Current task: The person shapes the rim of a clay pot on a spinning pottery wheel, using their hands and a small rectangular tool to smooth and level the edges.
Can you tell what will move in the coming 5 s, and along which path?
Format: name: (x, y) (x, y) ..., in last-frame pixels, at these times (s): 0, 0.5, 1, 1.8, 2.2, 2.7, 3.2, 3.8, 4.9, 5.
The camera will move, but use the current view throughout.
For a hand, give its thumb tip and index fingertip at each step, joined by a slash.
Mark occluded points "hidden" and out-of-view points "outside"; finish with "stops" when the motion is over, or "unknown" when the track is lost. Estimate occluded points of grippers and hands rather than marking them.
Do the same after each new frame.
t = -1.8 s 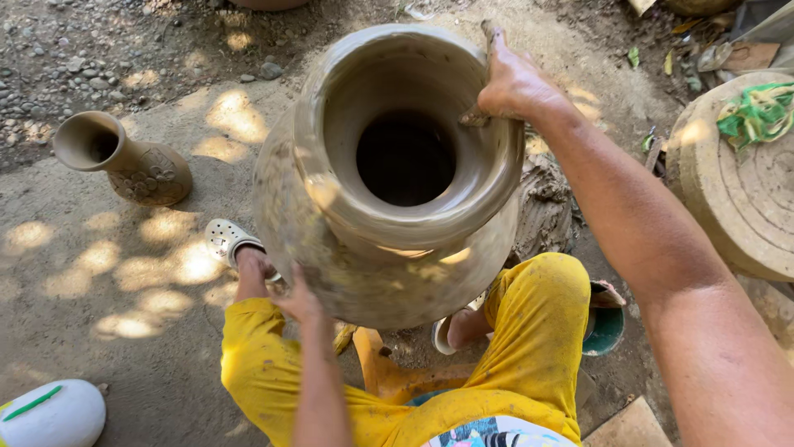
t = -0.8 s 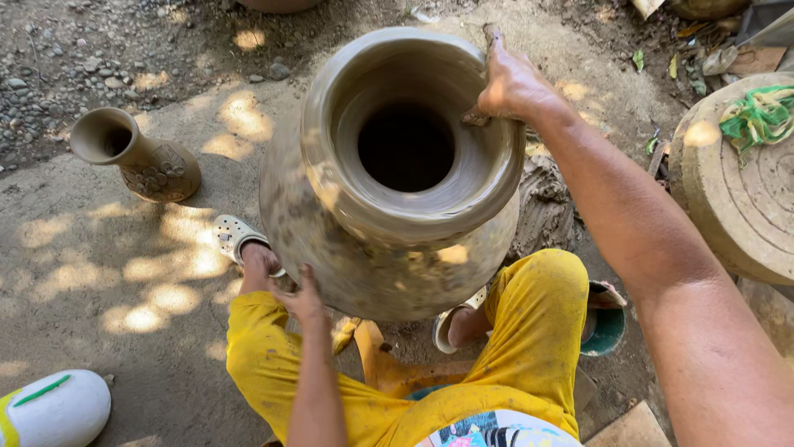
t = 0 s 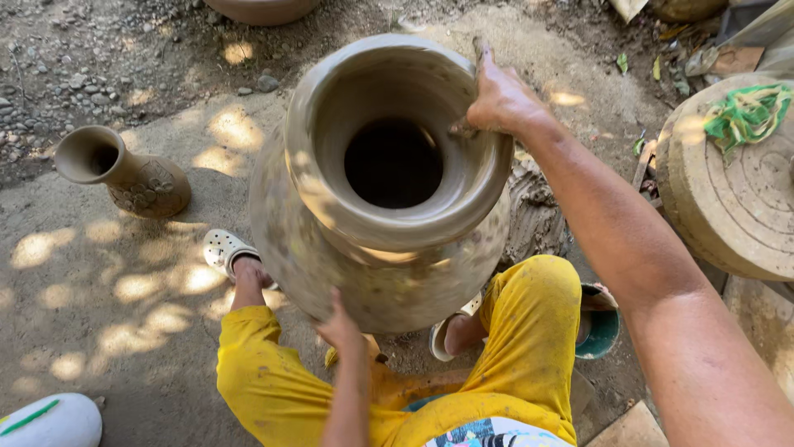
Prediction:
large wet clay pot: (395, 159) (390, 152) (384, 154) (364, 167) stops
clay-spattered pottery wheel: (378, 215) (374, 186) stops
pink patterned smoothing strip: hidden hidden hidden hidden (602, 265) (602, 265) (602, 265) (602, 265) (569, 306) (573, 305)
left hand: (341, 289)/(319, 311) (455, 335)/(450, 329) (450, 338)/(442, 325) (430, 336)/(416, 327) (428, 352)/(416, 348) (435, 353)/(414, 345) (421, 354)/(403, 338) (427, 358)/(412, 344) (418, 374)/(400, 352) (418, 374)/(400, 353)
right hand: (468, 121)/(494, 46) (479, 117)/(491, 44) (438, 136)/(491, 52) (582, 206)/(583, 197) (539, 208)/(536, 212) (485, 242)/(505, 219) (551, 285)/(548, 284) (488, 212)/(509, 191) (531, 326)/(530, 316) (533, 325)/(540, 314)

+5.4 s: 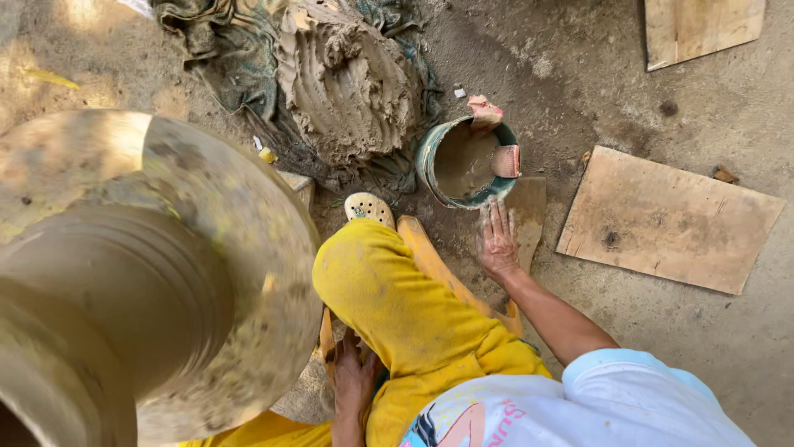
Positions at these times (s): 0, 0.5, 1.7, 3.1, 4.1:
pink patterned smoothing strip: (496, 134) (496, 134) (481, 150) (481, 158) (475, 152)
right hand: (475, 234)/(484, 206) (523, 211)/(503, 202) (481, 113)/(488, 100) (443, 178)/(443, 179) (442, 165)/(439, 162)

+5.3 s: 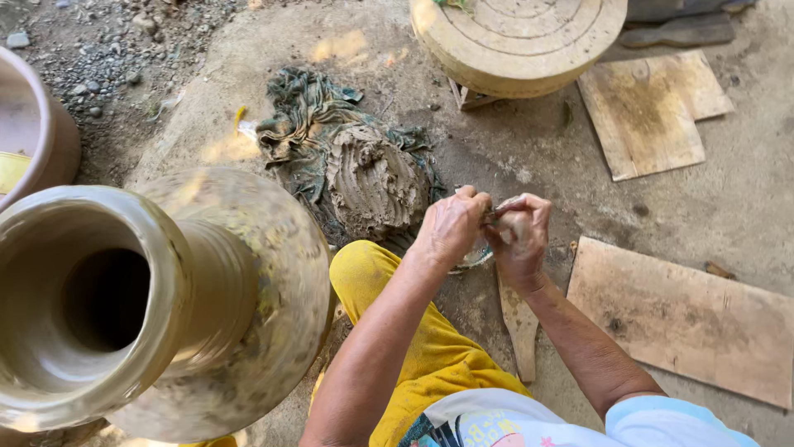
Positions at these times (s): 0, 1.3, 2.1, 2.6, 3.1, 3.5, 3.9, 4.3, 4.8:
clay-spattered pottery wheel: (205, 302) (205, 302) (205, 302) (236, 294) (248, 289) (271, 288) (261, 287) (252, 286) (259, 283)
pink patterned smoothing strip: (493, 217) (428, 150) (432, 75) (110, 37) (123, 171) (128, 229) (123, 238) (101, 238) (106, 249)
left hand: (478, 216)/(486, 200) (442, 108)/(438, 88) outside (206, 425)/(203, 437) (228, 415)/(217, 443) (158, 383)/(138, 405) (179, 389)/(167, 404) (215, 399)/(201, 428) (227, 411)/(241, 423)
right hand: (473, 225)/(489, 217) (469, 217)/(472, 210) (428, 64)/(408, 28) outside unknown

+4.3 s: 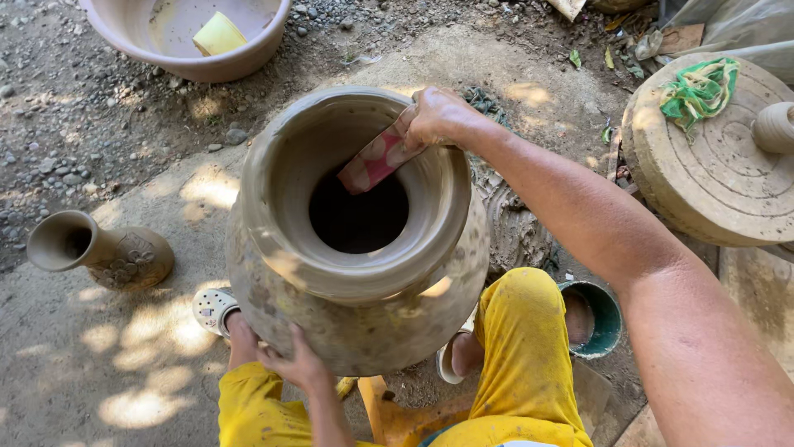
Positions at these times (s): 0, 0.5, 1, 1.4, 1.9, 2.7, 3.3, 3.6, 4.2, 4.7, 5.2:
pink patterned smoothing strip: (383, 151) (384, 162) (385, 157) (393, 162) (382, 156) (384, 159) (381, 154) (378, 157) (376, 160) (381, 157) (390, 169)
left hand: (300, 327)/(265, 343) (307, 345)/(295, 362) (311, 335)/(287, 356) (256, 303)/(239, 309) (268, 317)/(243, 323) (321, 333)/(303, 354) (420, 384)/(414, 355) (246, 302)/(232, 297) (245, 312)/(221, 324) (440, 357)/(434, 361) (435, 392)/(429, 374)
right hand: (409, 154)/(408, 131) (406, 157)/(406, 137) (407, 159)/(399, 138) (396, 150)/(409, 127) (410, 151)/(413, 125) (407, 149)/(408, 130) (405, 150)/(414, 126) (408, 152)/(413, 131) (409, 151)/(417, 128) (395, 145)/(400, 118) (412, 154)/(415, 138)

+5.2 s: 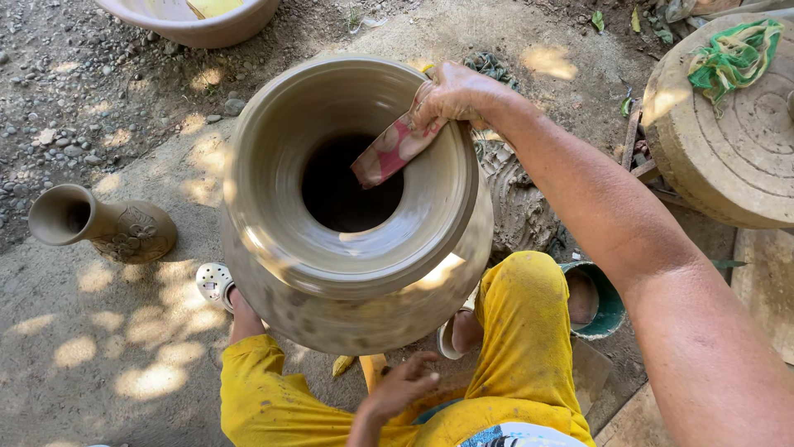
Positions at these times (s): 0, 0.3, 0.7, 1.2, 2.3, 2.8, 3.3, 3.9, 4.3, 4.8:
left hand: (437, 373)/(432, 355) (241, 274)/(227, 272) (327, 325)/(299, 340) (290, 306)/(282, 323) (297, 310)/(280, 327) (249, 293)/(239, 297) (247, 295)/(238, 301) (269, 306)/(273, 307) (450, 343)/(447, 337) (452, 352)/(454, 349)

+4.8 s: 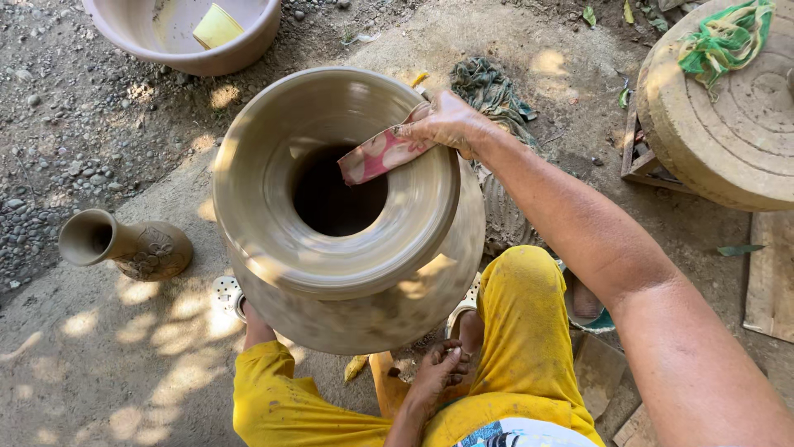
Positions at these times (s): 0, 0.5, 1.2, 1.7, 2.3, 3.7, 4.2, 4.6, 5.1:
left hand: (459, 348)/(462, 345) (452, 355)/(450, 347) (250, 297)/(227, 314) (273, 314)/(254, 326) (280, 312)/(250, 336) (235, 294)/(233, 299) (277, 304)/(259, 327) (338, 323)/(322, 335) (345, 323)/(335, 338)

